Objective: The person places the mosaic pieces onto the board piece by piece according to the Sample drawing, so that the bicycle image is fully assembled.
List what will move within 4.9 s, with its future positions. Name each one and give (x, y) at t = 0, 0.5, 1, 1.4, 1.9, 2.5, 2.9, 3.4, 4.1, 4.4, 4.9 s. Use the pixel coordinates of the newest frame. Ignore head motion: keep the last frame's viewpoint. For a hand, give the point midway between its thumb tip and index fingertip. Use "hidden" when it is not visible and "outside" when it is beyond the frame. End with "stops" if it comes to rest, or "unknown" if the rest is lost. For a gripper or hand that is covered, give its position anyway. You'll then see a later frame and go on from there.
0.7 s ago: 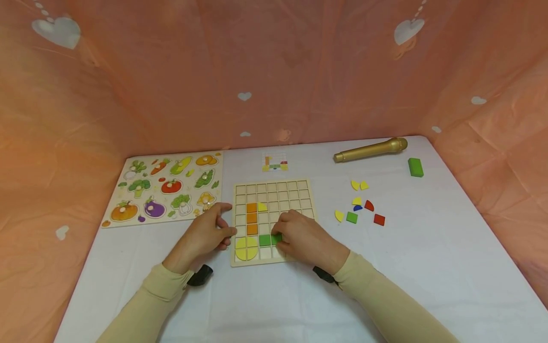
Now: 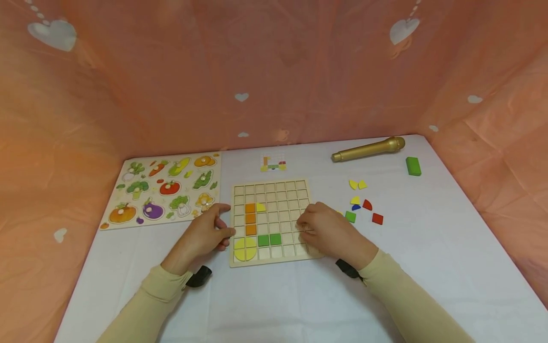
green square mosaic tile: (351, 217) (350, 219) (350, 217) (350, 217) (348, 218) (304, 227) (290, 235) stops
right hand: (297, 232) (343, 224) (348, 221) (347, 220) (345, 221) (302, 230) (286, 238) stops

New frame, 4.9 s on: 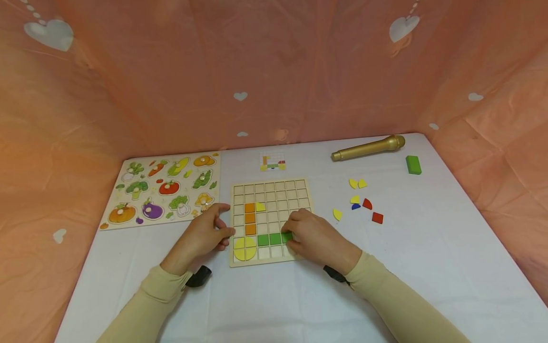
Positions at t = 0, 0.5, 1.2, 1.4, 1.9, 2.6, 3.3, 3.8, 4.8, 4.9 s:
red quarter-circle mosaic tile: (367, 204) (367, 204) (367, 204) (367, 204) (366, 203) (370, 202) (342, 207) (301, 224) stops
right hand: (283, 239) (286, 237) (359, 213) (369, 210) (361, 208) (365, 208) (339, 210) (297, 228) stops

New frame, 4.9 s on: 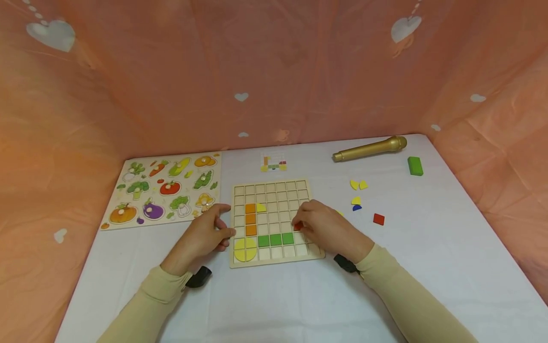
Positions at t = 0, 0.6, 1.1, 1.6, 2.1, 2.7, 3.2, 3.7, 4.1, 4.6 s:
red square mosaic tile: (378, 219) (378, 219) (378, 219) (379, 219) (379, 218) (378, 219) (360, 217) (319, 219) (309, 224) (308, 225)
right hand: (294, 229) (294, 230) (295, 230) (340, 220) (374, 220) (376, 223) (357, 219) (315, 222) (306, 226) (306, 227)

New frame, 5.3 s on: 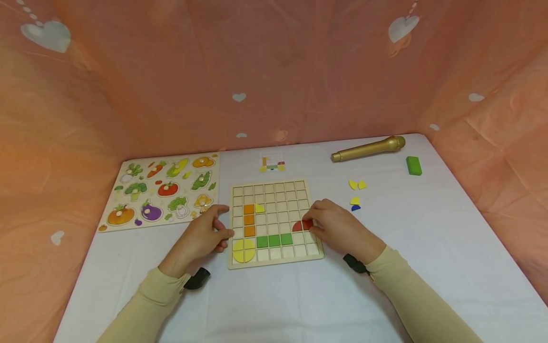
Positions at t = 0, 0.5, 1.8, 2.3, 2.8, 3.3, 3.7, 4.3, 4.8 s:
yellow quarter-circle mosaic tile: (355, 201) (355, 201) hidden (354, 200) (353, 199) (353, 199) (348, 201) (307, 229) (298, 239)
right hand: (304, 227) (305, 227) (329, 211) (354, 201) (352, 200) (352, 201) (346, 203) (306, 230) (295, 241)

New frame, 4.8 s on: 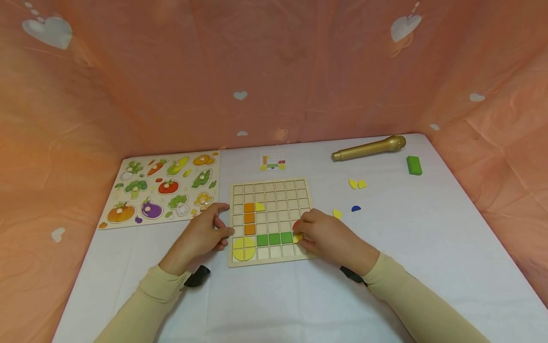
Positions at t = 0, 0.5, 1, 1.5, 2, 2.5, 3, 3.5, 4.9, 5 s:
yellow quarter-circle mosaic tile: (362, 184) (362, 184) (362, 184) (362, 184) (362, 184) (362, 184) (362, 184) (362, 186) (359, 193) (358, 195)
right hand: (295, 239) (296, 238) (298, 239) (323, 220) (357, 201) (359, 199) (362, 193) (360, 187) (356, 195) (354, 197)

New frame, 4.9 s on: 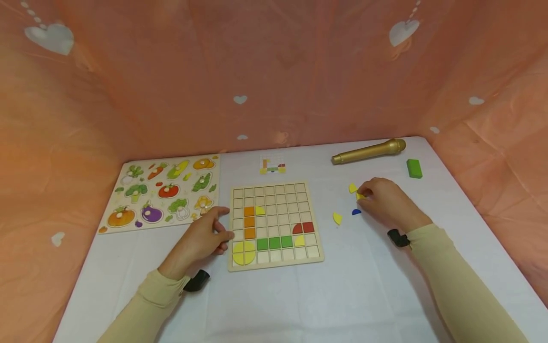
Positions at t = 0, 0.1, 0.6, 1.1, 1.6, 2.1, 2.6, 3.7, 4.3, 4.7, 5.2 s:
yellow quarter-circle mosaic tile: (360, 196) (358, 198) (325, 227) (311, 239) (310, 240) (310, 239) (310, 239) (310, 239) hidden hidden hidden
yellow quarter-circle mosaic tile: (337, 219) (337, 219) (337, 219) (337, 219) (337, 219) (337, 218) (337, 218) (328, 222) (302, 248) stops
right hand: (356, 198) (354, 200) (322, 229) (307, 241) (306, 242) (315, 233) (335, 221) (327, 225) (302, 252) stops

